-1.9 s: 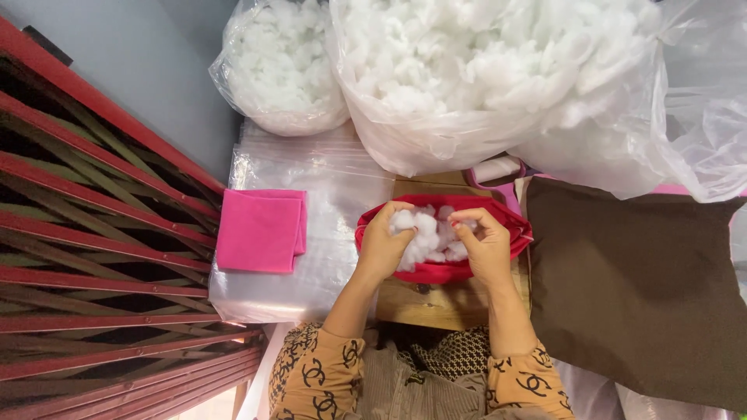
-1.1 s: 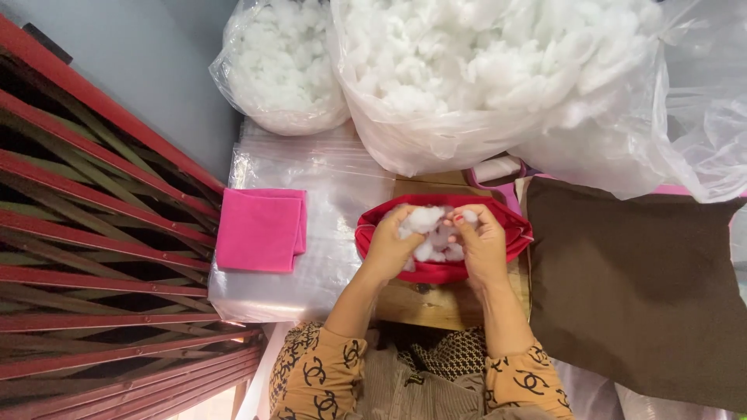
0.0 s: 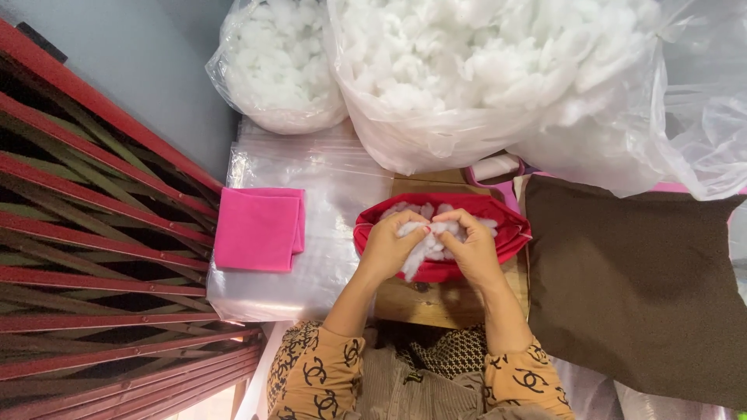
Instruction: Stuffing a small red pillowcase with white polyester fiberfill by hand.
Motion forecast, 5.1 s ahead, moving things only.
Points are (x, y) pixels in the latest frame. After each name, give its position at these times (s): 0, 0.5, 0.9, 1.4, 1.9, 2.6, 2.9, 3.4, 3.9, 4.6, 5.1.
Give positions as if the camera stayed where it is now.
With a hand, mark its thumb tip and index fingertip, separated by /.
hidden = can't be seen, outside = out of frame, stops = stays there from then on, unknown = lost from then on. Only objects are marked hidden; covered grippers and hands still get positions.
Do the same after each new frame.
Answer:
clump of white fiberfill: (427, 239) (431, 231) (420, 225) (431, 230) (433, 229) (429, 231) (436, 231) (431, 229) (430, 233) (437, 226) (439, 224)
left hand: (428, 235)/(429, 228) (416, 226)/(410, 204) (416, 230)/(415, 199) (423, 217)/(416, 196) (405, 228)/(407, 197) (409, 224)/(405, 194) (404, 216)/(398, 191) (414, 225)/(416, 204) (422, 234)/(424, 209) (439, 273)/(435, 249) (433, 262)/(428, 233)
right hand: (433, 239)/(430, 221) (453, 230)/(457, 201) (424, 244)/(421, 218) (449, 229)/(453, 210) (472, 217)/(477, 204) (460, 226)/(462, 213) (482, 224)/(480, 208) (445, 229)/(444, 215) (439, 235)/(439, 219) (453, 251)/(446, 238) (434, 256)/(437, 220)

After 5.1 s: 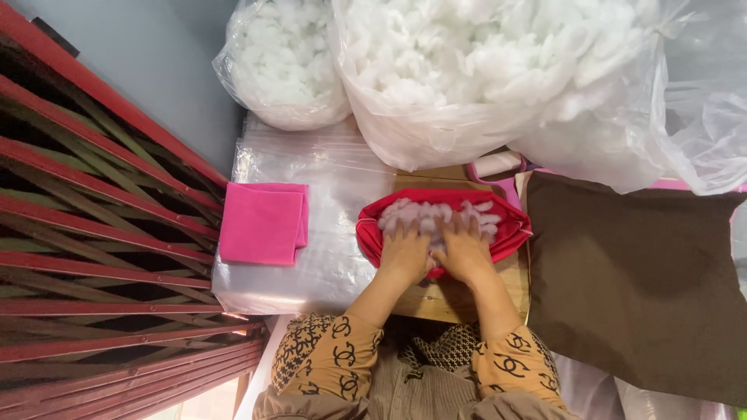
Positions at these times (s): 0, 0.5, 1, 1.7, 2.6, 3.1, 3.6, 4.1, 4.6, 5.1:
clump of white fiberfill: (438, 222) (451, 221) (458, 222) (466, 220) (466, 220) (466, 220) (466, 220) (466, 220) (466, 220) hidden
handful of white fiberfill: hidden hidden hidden hidden outside outside (545, 2) (537, 18) outside (467, 201)
left hand: (431, 259)/(426, 231) (443, 238)/(440, 213) (434, 229)/(432, 201) (464, 246)/(471, 215) (506, 41)/(497, 45) (523, 121)/(515, 84) (500, 6)/(500, 8) (488, 47)/outside (488, 38)/(486, 20) (422, 191)/(435, 187)
right hand: (432, 253)/(435, 217) (473, 250)/(480, 221) (476, 263)/(476, 233) (480, 240)/(481, 201) outside outside (551, 5)/outside (536, 34)/(540, 7) outside (487, 214)/(482, 198)

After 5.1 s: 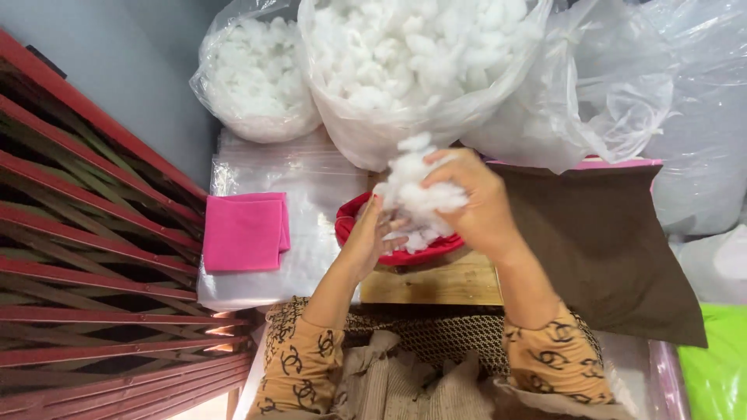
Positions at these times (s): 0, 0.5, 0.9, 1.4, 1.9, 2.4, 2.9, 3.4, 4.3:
handful of white fiberfill: (416, 196) (395, 211) (401, 215) (404, 223) (403, 223) (394, 226) (388, 225) (395, 225) (401, 226)
left hand: (377, 193)/(389, 190) (389, 201)/(389, 201) (382, 199)/(378, 195) (393, 215)/(393, 197) (389, 228)/(392, 210) (363, 211)/(365, 203) (365, 211)/(368, 203) (360, 208)/(362, 199) (373, 207)/(373, 198)
right hand: (431, 202)/(424, 188) (395, 240)/(390, 226) (433, 222)/(427, 204) (416, 213)/(420, 208) (400, 225)/(400, 198) (420, 226)/(417, 215) (408, 229)/(402, 195) (429, 219)/(432, 209) (448, 232)/(442, 212)

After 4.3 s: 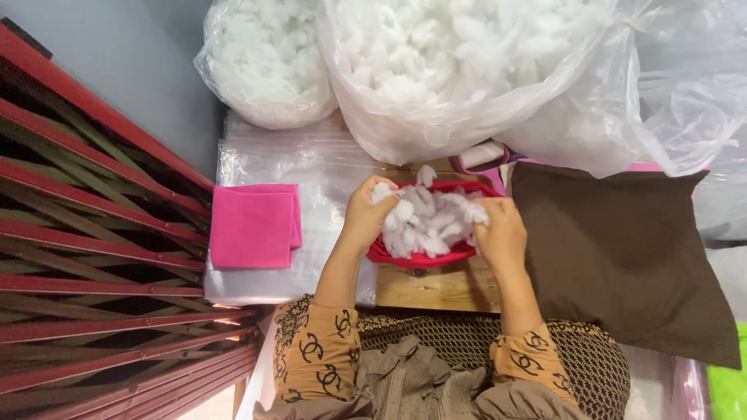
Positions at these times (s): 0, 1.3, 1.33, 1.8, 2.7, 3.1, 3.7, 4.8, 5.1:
handful of white fiberfill: (427, 219) (406, 226) (405, 220) (426, 219) (431, 217) (425, 221) (409, 222) (434, 220) (420, 225)
left hand: (400, 199)/(400, 188) (387, 190)/(384, 178) (387, 189)/(384, 177) (423, 202)/(419, 186) (399, 203)/(401, 186) (406, 216)/(408, 199) (389, 214)/(396, 187) (395, 213)/(398, 187) (409, 227)/(415, 201)
right hand: (477, 227)/(472, 205) (435, 242)/(418, 216) (439, 238)/(422, 211) (436, 223)/(429, 204) (462, 197)/(468, 191) (426, 225)/(431, 217) (432, 238)/(418, 216) (462, 210)/(468, 199) (415, 227)/(412, 213)

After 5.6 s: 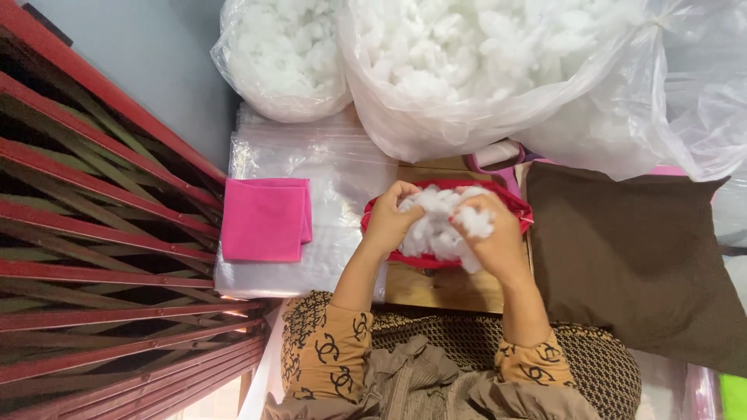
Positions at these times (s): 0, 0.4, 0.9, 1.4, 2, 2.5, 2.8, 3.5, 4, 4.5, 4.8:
left hand: (423, 212)/(423, 196) (418, 210)/(421, 189) (433, 217)/(432, 194) (424, 216)/(429, 194) (410, 220)/(409, 198) (412, 224)/(419, 202) (451, 225)/(444, 184) (405, 222)/(411, 205) (440, 231)/(434, 206) (421, 208)/(425, 194) (453, 217)/(443, 196)
right hand: (446, 219)/(454, 213) (464, 209)/(477, 206) (435, 216)/(449, 211) (441, 223)/(457, 212) (440, 228)/(435, 211) (452, 228)/(447, 200) (444, 229)/(445, 187) (458, 215)/(457, 186) (487, 213)/(491, 196) (487, 206)/(496, 183) (469, 208)/(485, 186)

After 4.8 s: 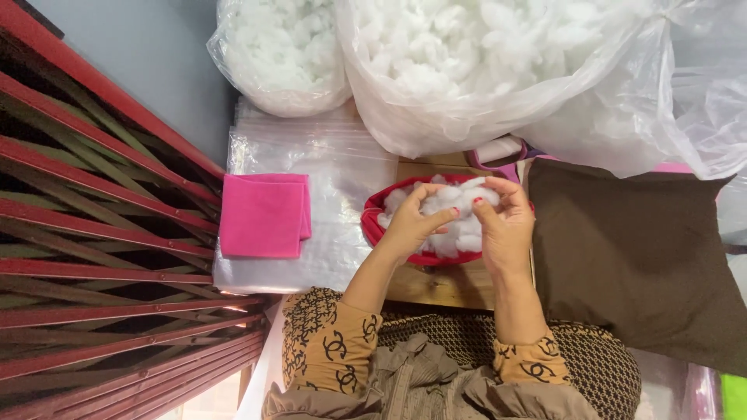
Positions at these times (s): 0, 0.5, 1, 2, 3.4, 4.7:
left hand: (456, 210)/(446, 189) (443, 209)/(452, 190) (415, 231)/(419, 214) (444, 239)/(435, 200) (475, 86)/(474, 27) (436, 222)/(442, 204)
right hand: (472, 201)/(489, 178) (500, 206)/(505, 183) (455, 217)/(461, 189) (481, 237)/(488, 200) (492, 101)/(516, 35) (461, 232)/(460, 207)

